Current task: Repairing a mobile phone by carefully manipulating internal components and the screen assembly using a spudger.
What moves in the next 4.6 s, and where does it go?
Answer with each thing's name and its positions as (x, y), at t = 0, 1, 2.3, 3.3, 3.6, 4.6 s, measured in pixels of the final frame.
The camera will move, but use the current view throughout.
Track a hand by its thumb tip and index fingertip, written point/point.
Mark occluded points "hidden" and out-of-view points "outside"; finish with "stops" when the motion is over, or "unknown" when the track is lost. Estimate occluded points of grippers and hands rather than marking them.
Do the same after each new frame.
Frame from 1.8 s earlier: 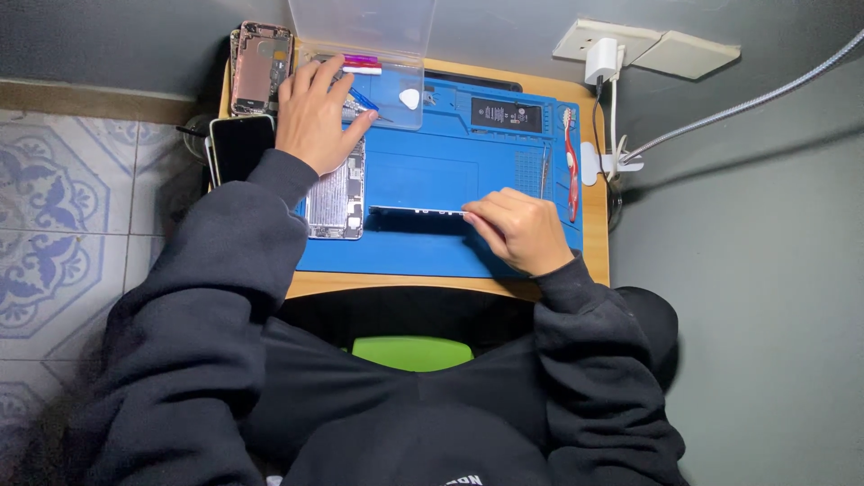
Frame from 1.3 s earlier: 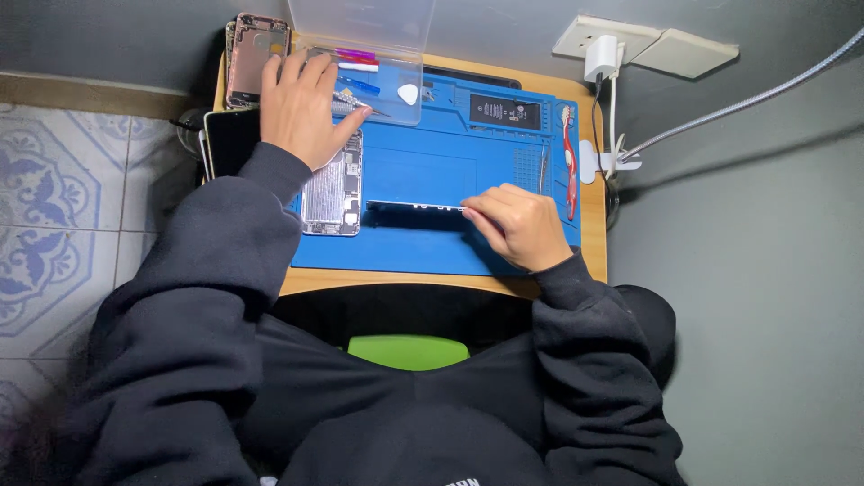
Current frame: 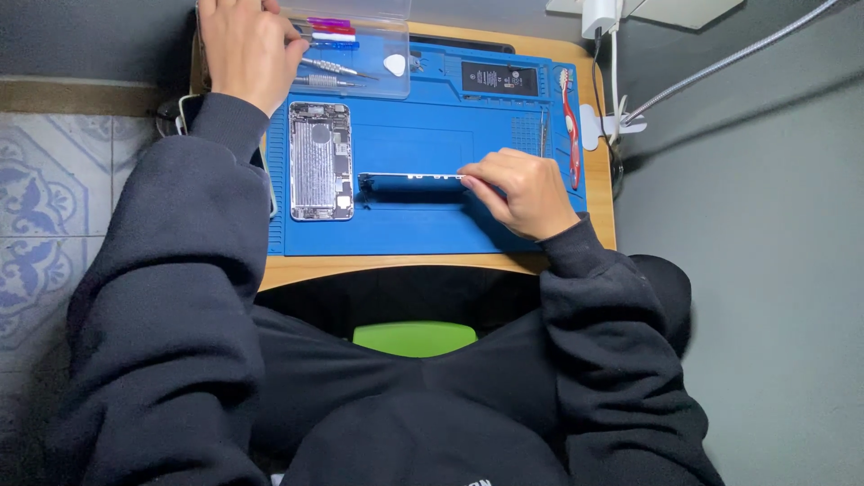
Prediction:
left hand: (314, 36)/(296, 41) (294, 34)/(284, 46) unknown
right hand: (464, 178)/(461, 178) (465, 180)/(462, 178) (465, 172)/(459, 169) (617, 84)/(613, 94) outside/(822, 84) (666, 141)/(668, 158)

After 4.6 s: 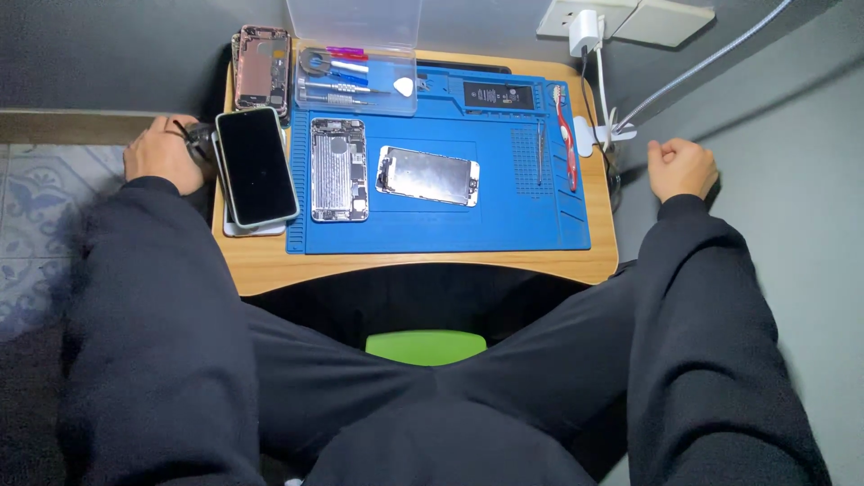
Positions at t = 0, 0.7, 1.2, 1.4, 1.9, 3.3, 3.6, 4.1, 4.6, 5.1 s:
clear plastic drink cup with straw: (197, 143) (112, 62) (360, 196) (492, 348) (547, 401) (452, 275) (121, 56) (139, 155) (196, 154) (203, 152)
left hand: (197, 161)/(195, 126) (158, 76)/(54, 33) (405, 259)/(336, 119) (512, 403)/(516, 308) (561, 412)/(614, 436) (470, 332)/(468, 203) (186, 105)/(57, 8) (166, 169)/(106, 132) (186, 171)/(186, 137) (188, 158)/(203, 130)
right hand: (654, 142)/(658, 158) (647, 137)/(651, 154) (667, 104)/(658, 128) (662, 108)/(655, 130) (681, 98)/(672, 120) (686, 92)/(675, 112) (686, 92)/(674, 113) (689, 98)/(681, 119) (699, 124)/(687, 140) (709, 119)/(696, 139)

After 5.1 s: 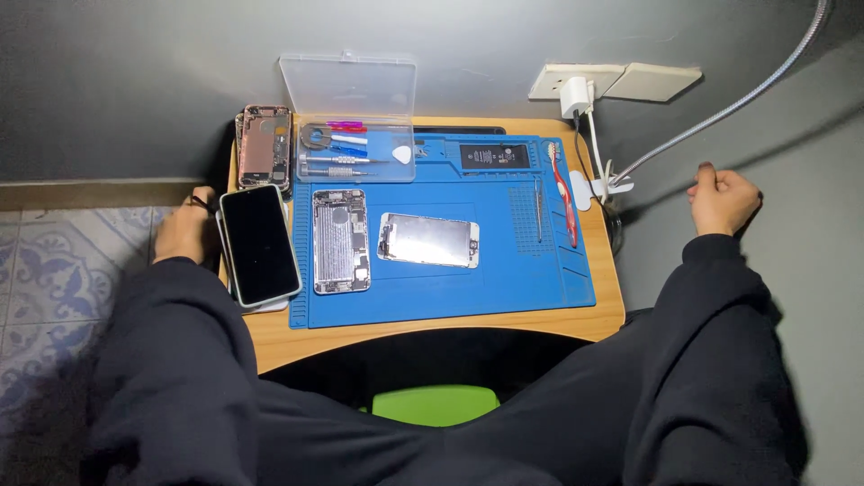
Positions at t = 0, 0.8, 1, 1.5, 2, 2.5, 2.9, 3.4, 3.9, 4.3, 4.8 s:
left hand: (195, 224)/(210, 196) (184, 259)/(131, 209) (126, 259)/(87, 238) (109, 229)/(101, 219) (95, 151)/(83, 145) (107, 150)/(100, 144) (106, 139)/(98, 130) (42, 127)/(106, 120) (215, 152)/(231, 164) (396, 233)/(398, 231) (433, 259)/(429, 226)
right hand: (705, 166)/(694, 184) (707, 176)/(711, 173) (713, 179)/(719, 176) (716, 180)/(732, 184) (700, 174)/(703, 176) (745, 168)/(694, 193) (732, 186)/(705, 192) (715, 187)/(711, 197) (662, 213)/(659, 220) (568, 209)/(569, 194) (536, 201)/(536, 199)

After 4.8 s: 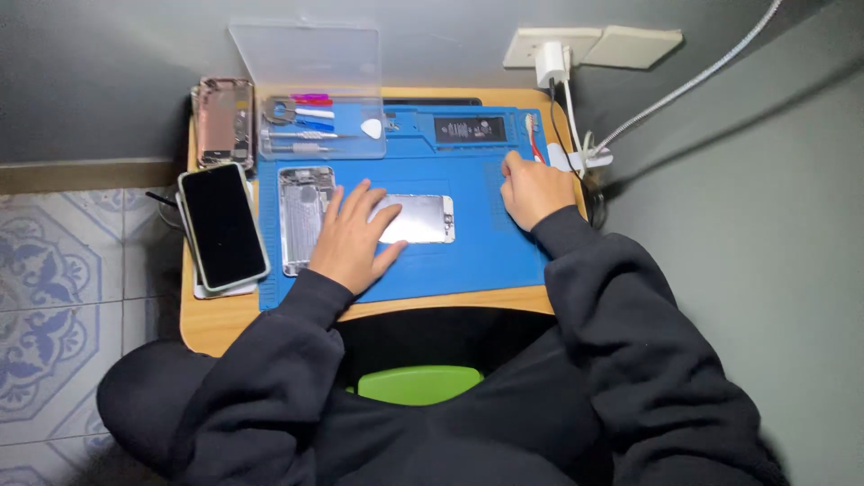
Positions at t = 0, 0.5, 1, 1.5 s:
metal tweezers: (509, 170) (499, 169) (505, 138) (507, 155)
left hand: (401, 239)/(396, 205) (403, 242)/(398, 209) (407, 250)/(397, 218) (408, 251)/(397, 228)
right hand: (508, 176)/(508, 175) (508, 162)/(500, 147) (496, 151)/(502, 155) (493, 166)/(499, 168)

